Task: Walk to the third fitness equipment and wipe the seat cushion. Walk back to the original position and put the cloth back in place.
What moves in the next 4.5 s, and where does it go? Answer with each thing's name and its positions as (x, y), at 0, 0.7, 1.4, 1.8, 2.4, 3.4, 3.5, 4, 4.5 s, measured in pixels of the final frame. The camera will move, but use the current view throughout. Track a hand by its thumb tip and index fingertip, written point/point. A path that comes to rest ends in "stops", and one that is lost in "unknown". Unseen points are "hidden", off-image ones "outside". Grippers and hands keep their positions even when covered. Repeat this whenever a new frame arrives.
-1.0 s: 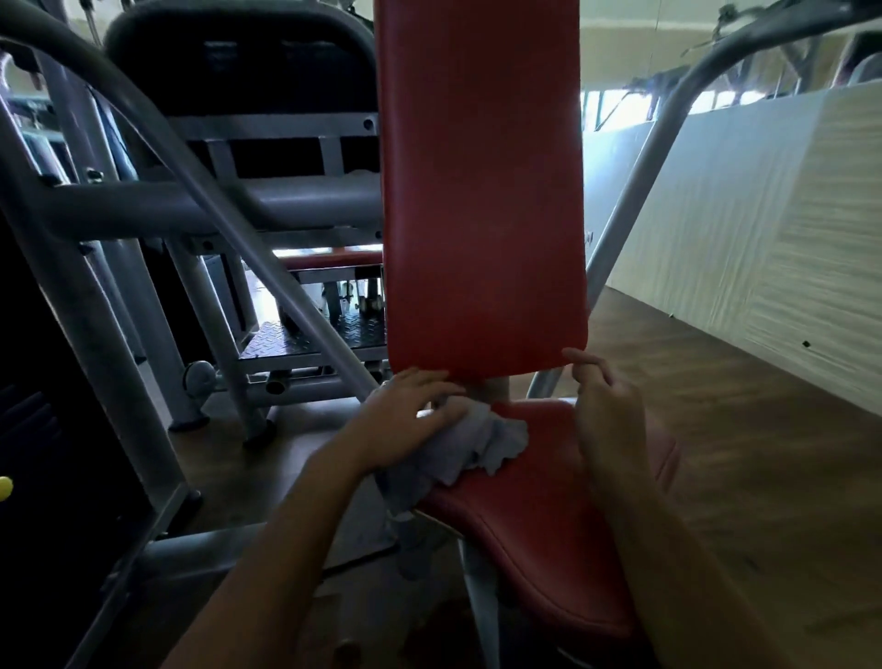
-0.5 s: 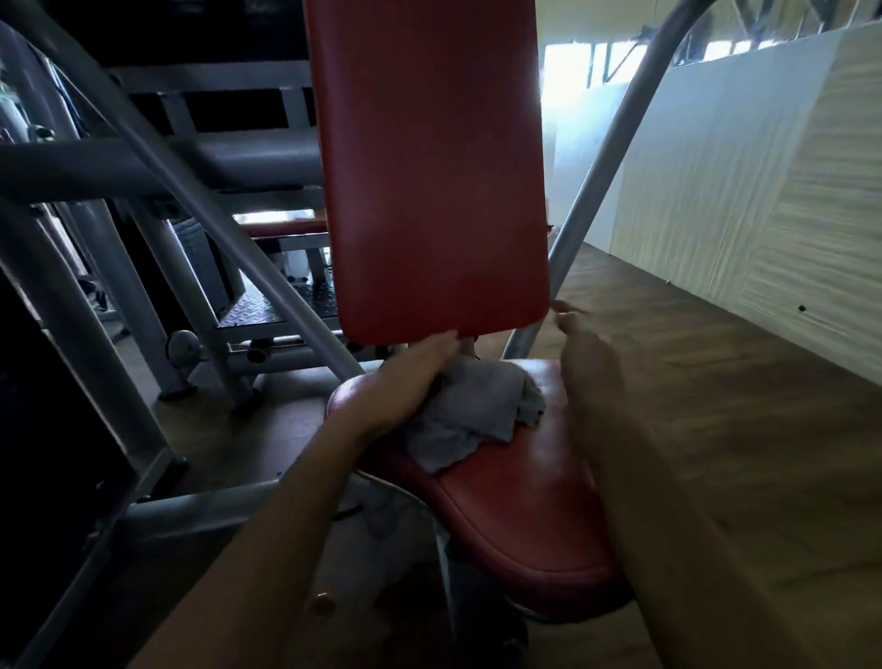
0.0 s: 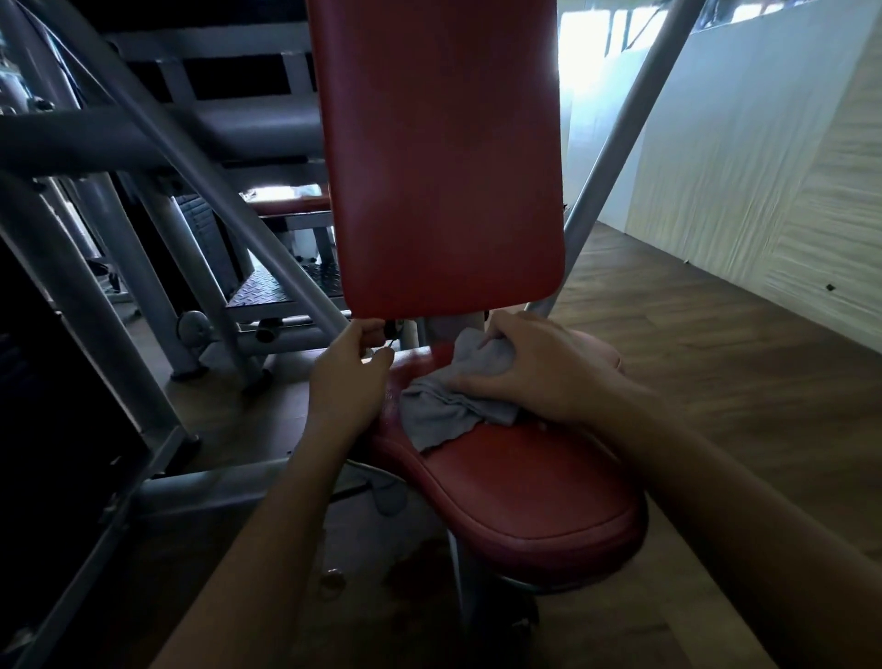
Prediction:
gray cleaning cloth: (458, 393) (553, 343) hidden outside outside outside outside outside (596, 17)
left hand: (387, 349)/(390, 328) (418, 306)/(417, 308) unknown
right hand: (442, 378)/(489, 354) (564, 296)/(554, 259) unknown

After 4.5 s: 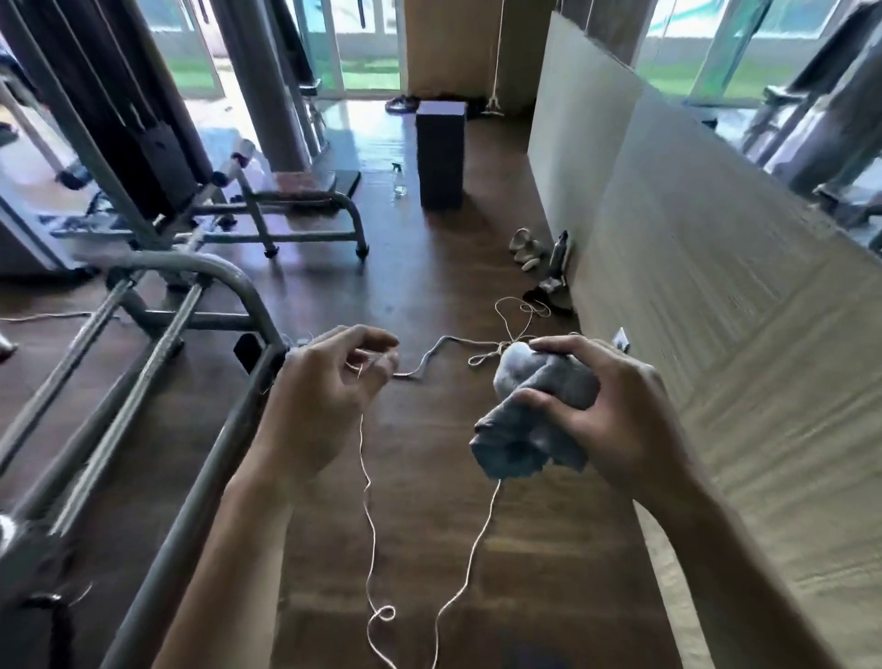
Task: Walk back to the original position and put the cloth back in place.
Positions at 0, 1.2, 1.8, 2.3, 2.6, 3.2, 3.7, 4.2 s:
gray cleaning cloth: (531, 411) (456, 87) (463, 42) (451, 26) (448, 16) (438, 13) (428, 10) (437, 50)
left hand: (398, 357)/(400, 347) (416, 85)/(418, 85) (437, 37)/(439, 37) (443, 23)/(445, 23) (444, 10)/(443, 12) (436, 9)/(436, 5) (426, 8)/(425, 7) (425, 51)/(426, 48)
right hand: (516, 399)/(526, 353) (453, 84)/(456, 73) (461, 40)/(462, 31) (450, 23)/(451, 16) (447, 13)/(448, 7) (439, 6)/(439, 6) (432, 0)/outside (446, 48)/(444, 45)

